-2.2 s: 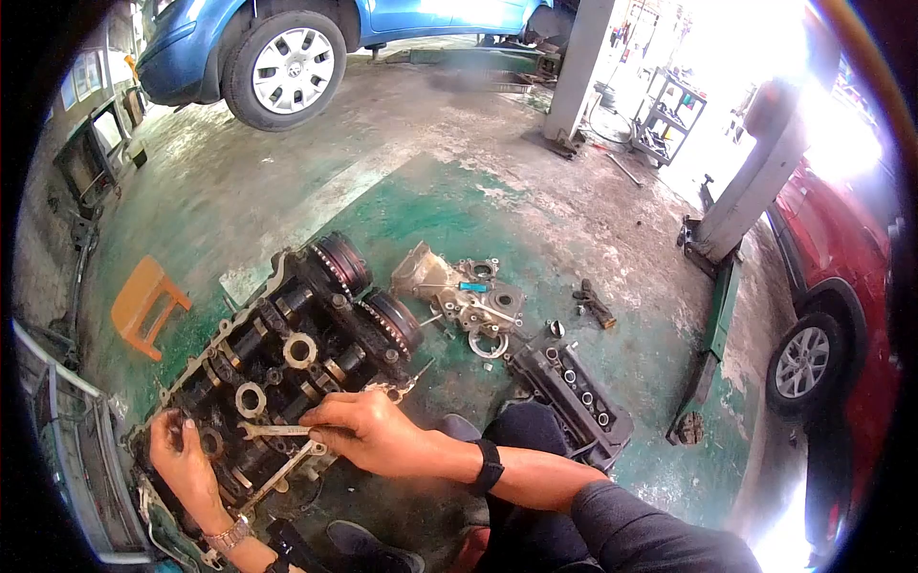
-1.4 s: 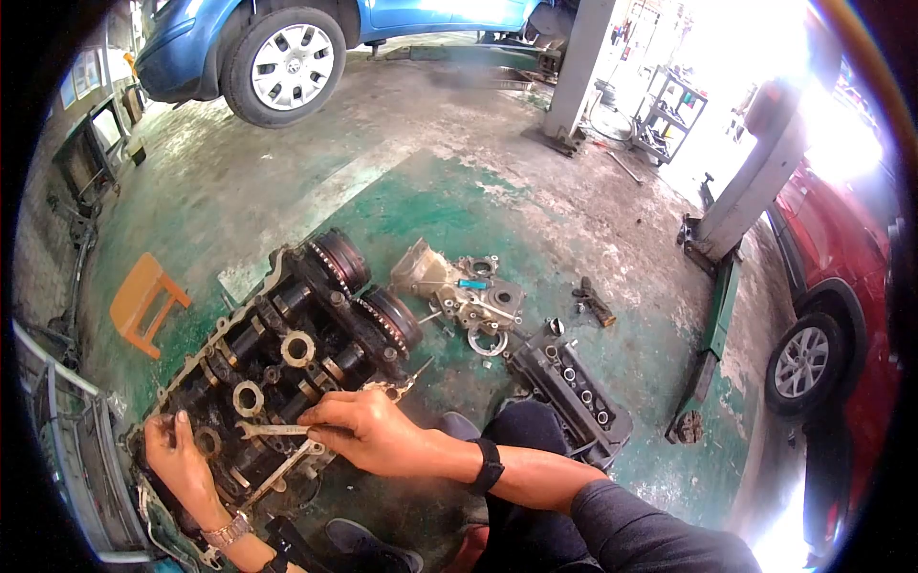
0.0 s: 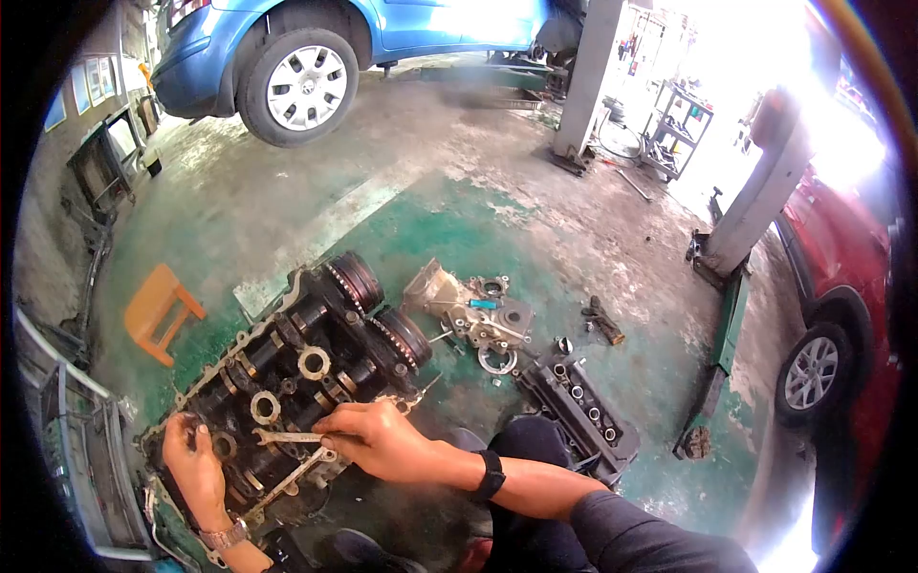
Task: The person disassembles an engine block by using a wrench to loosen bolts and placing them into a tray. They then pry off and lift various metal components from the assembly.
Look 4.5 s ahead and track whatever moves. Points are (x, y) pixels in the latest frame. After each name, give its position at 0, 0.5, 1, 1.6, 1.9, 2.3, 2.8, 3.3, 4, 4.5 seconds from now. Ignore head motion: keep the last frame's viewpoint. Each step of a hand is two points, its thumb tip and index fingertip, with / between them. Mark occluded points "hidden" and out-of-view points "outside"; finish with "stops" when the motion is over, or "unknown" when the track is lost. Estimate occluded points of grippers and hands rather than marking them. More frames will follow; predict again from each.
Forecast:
silver combination wrench: (306, 437) (304, 439) (299, 438) (299, 431) (298, 431) (295, 430) (298, 431) (293, 424) (175, 438) (176, 455)
small dark metal tool bit: (191, 437) (190, 435) (186, 434) (191, 416) (196, 417) (191, 417) (159, 423) (125, 459) (143, 448) (145, 442)
left hand: (196, 423)/(191, 419) (200, 430)/(189, 418) (198, 421)/(184, 422) (202, 414)/(191, 419) (203, 416)/(191, 411) (200, 413)/(190, 416) (168, 411)/(164, 418) (105, 456)/(110, 449) (140, 450)/(140, 438) (146, 449)/(146, 435)
right hand: (331, 440)/(323, 425) (329, 440)/(319, 426) (324, 438)/(316, 425) (328, 433)/(320, 424) (329, 433)/(323, 424) (328, 432)/(322, 421) (328, 433)/(321, 422) (324, 430)/(319, 421) (195, 451)/(186, 429) (199, 467)/(185, 446)

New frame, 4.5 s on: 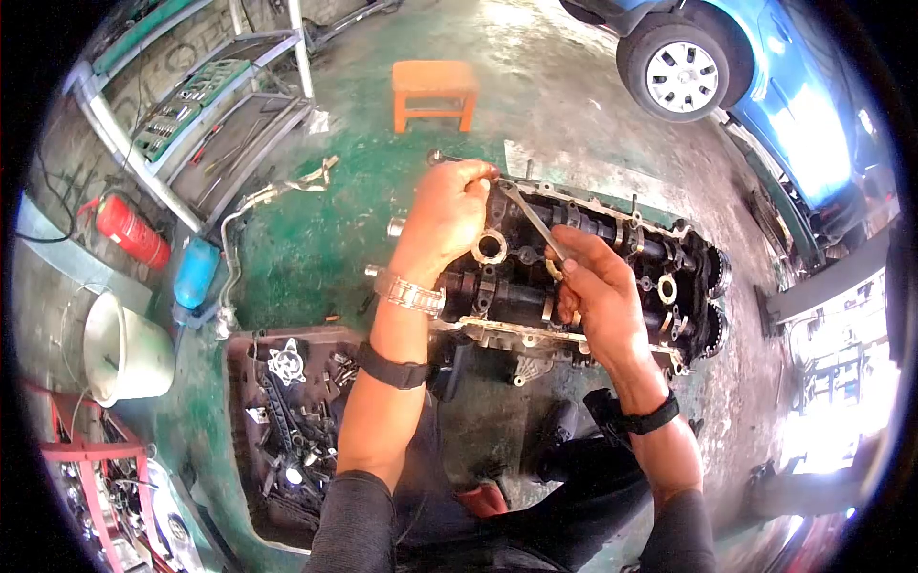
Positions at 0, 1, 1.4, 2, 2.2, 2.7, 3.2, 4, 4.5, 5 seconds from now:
silver combination wrench: (538, 225) (612, 194) (620, 335) (653, 328) (656, 326) stops
small dark metal tool bit: (485, 173) (466, 179) (459, 182) hidden hidden hidden hidden hidden hidden hidden
left hand: (483, 179)/(493, 171) (482, 182)/(486, 173) (477, 181)/(473, 175) (536, 193)/(526, 175) (552, 202)/(541, 179) (516, 188)/(504, 169) (498, 181)/(479, 168) (489, 182)/(487, 174) (486, 173)/(480, 166) (492, 170)/(480, 165)
right hand: (567, 262)/(557, 231) (674, 225)/(653, 205) (651, 348)/(635, 344) (665, 349)/(648, 339) (666, 347)/(650, 339) (668, 345)/(652, 333) (671, 345)/(652, 332) (666, 345)/(649, 332) stops

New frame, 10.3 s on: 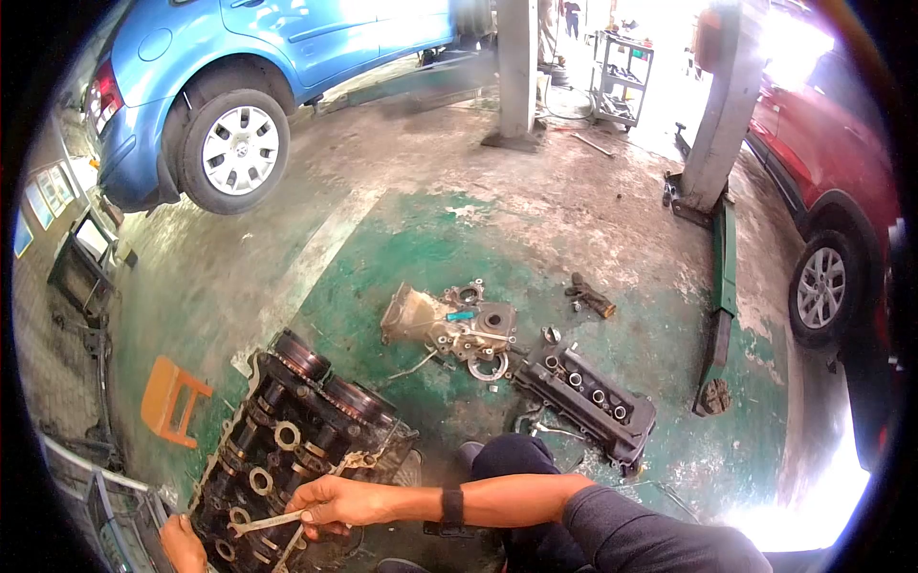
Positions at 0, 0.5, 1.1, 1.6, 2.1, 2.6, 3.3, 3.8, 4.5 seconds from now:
silver combination wrench: (275, 520) (275, 520) (275, 519) (275, 519) (275, 522) (275, 520) (267, 515) (250, 507) (260, 484)
small dark metal tool bit: hidden hidden (180, 523) (180, 523) (178, 525) (175, 528) (166, 533) (166, 522) (196, 492)
left hand: (181, 516)/(180, 526) (181, 517)/(176, 519) (182, 517)/(179, 524) (182, 516)/(179, 525) (183, 517)/(179, 524) (176, 514)/(176, 523) (145, 516)/(153, 523) (146, 505)/(156, 506) (187, 478)/(192, 478)
right hand: (304, 514)/(292, 517) (302, 515)/(293, 519) (304, 514)/(293, 519) (303, 515)/(292, 518) (303, 515)/(292, 518) (302, 515)/(291, 518) (295, 505)/(286, 509) (277, 504)/(263, 495) (296, 499)/(278, 489)

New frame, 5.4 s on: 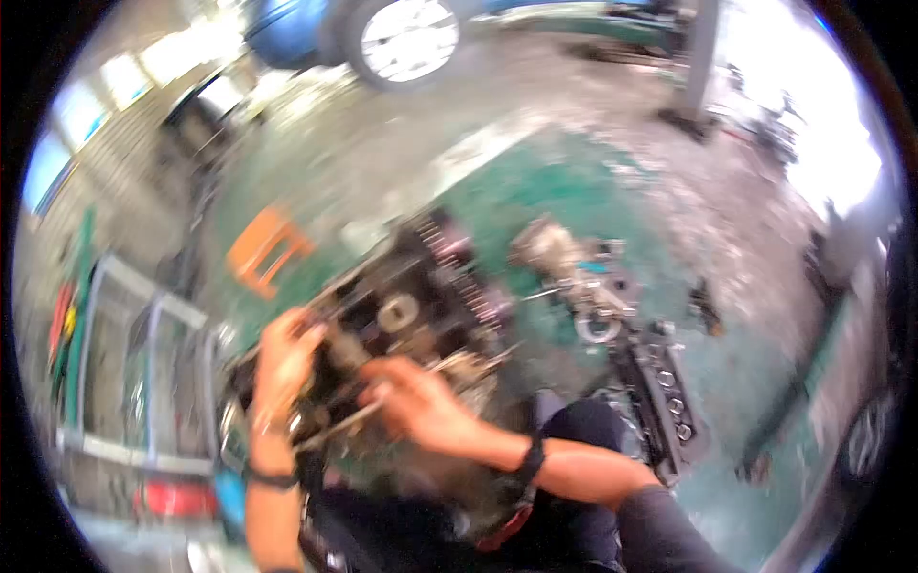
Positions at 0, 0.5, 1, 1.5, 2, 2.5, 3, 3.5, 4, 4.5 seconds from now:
silver combination wrench: (351, 365) (358, 348) (369, 340) (368, 344) (370, 345) (359, 362) (356, 359) stops
small dark metal tool bit: (290, 334) (303, 330) (305, 329) (313, 331) (314, 332) (322, 325) stops
right hand: (379, 384)/(367, 366) (388, 366)/(372, 349) (400, 355)/(383, 341) (399, 358)/(383, 345) (398, 358)/(382, 346) (388, 384)/(374, 370) (387, 388)/(373, 371) (373, 403)/(364, 374) (384, 398)/(368, 368) (384, 393)/(366, 366)

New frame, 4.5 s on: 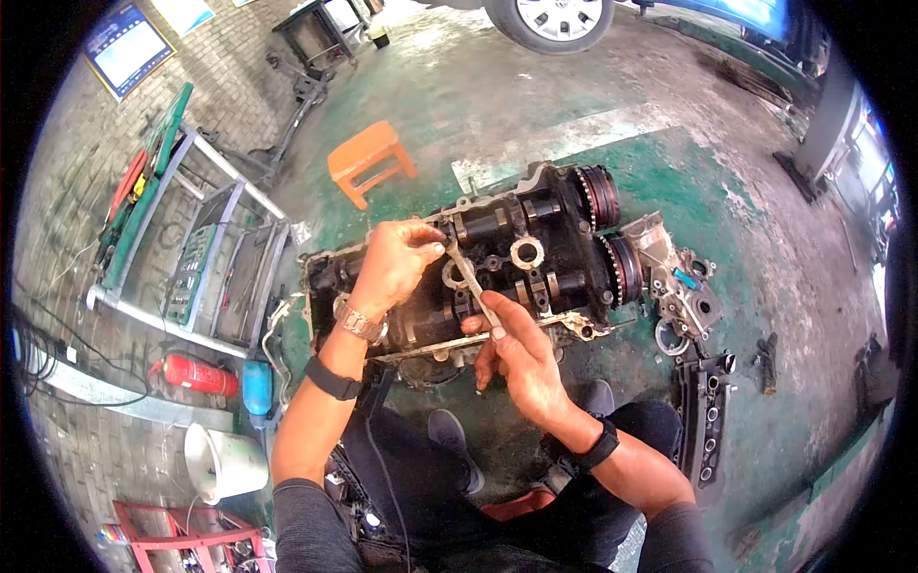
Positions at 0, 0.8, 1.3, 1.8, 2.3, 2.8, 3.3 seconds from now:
silver combination wrench: (473, 284) (496, 276) (500, 270) (513, 251) (512, 229) (459, 174) (497, 284)
left hand: (441, 246)/(441, 238) (442, 246)/(441, 239) (442, 246)/(441, 232) (455, 246)/(450, 229) (469, 242)/(458, 232) (449, 221)/(436, 218) (455, 270)/(458, 248)
right hand: (498, 326)/(486, 294) (523, 303)/(525, 265) (537, 289)/(539, 261) (553, 272)/(564, 235) (556, 270)/(566, 222) (548, 280)/(558, 230) (532, 293)/(520, 284)

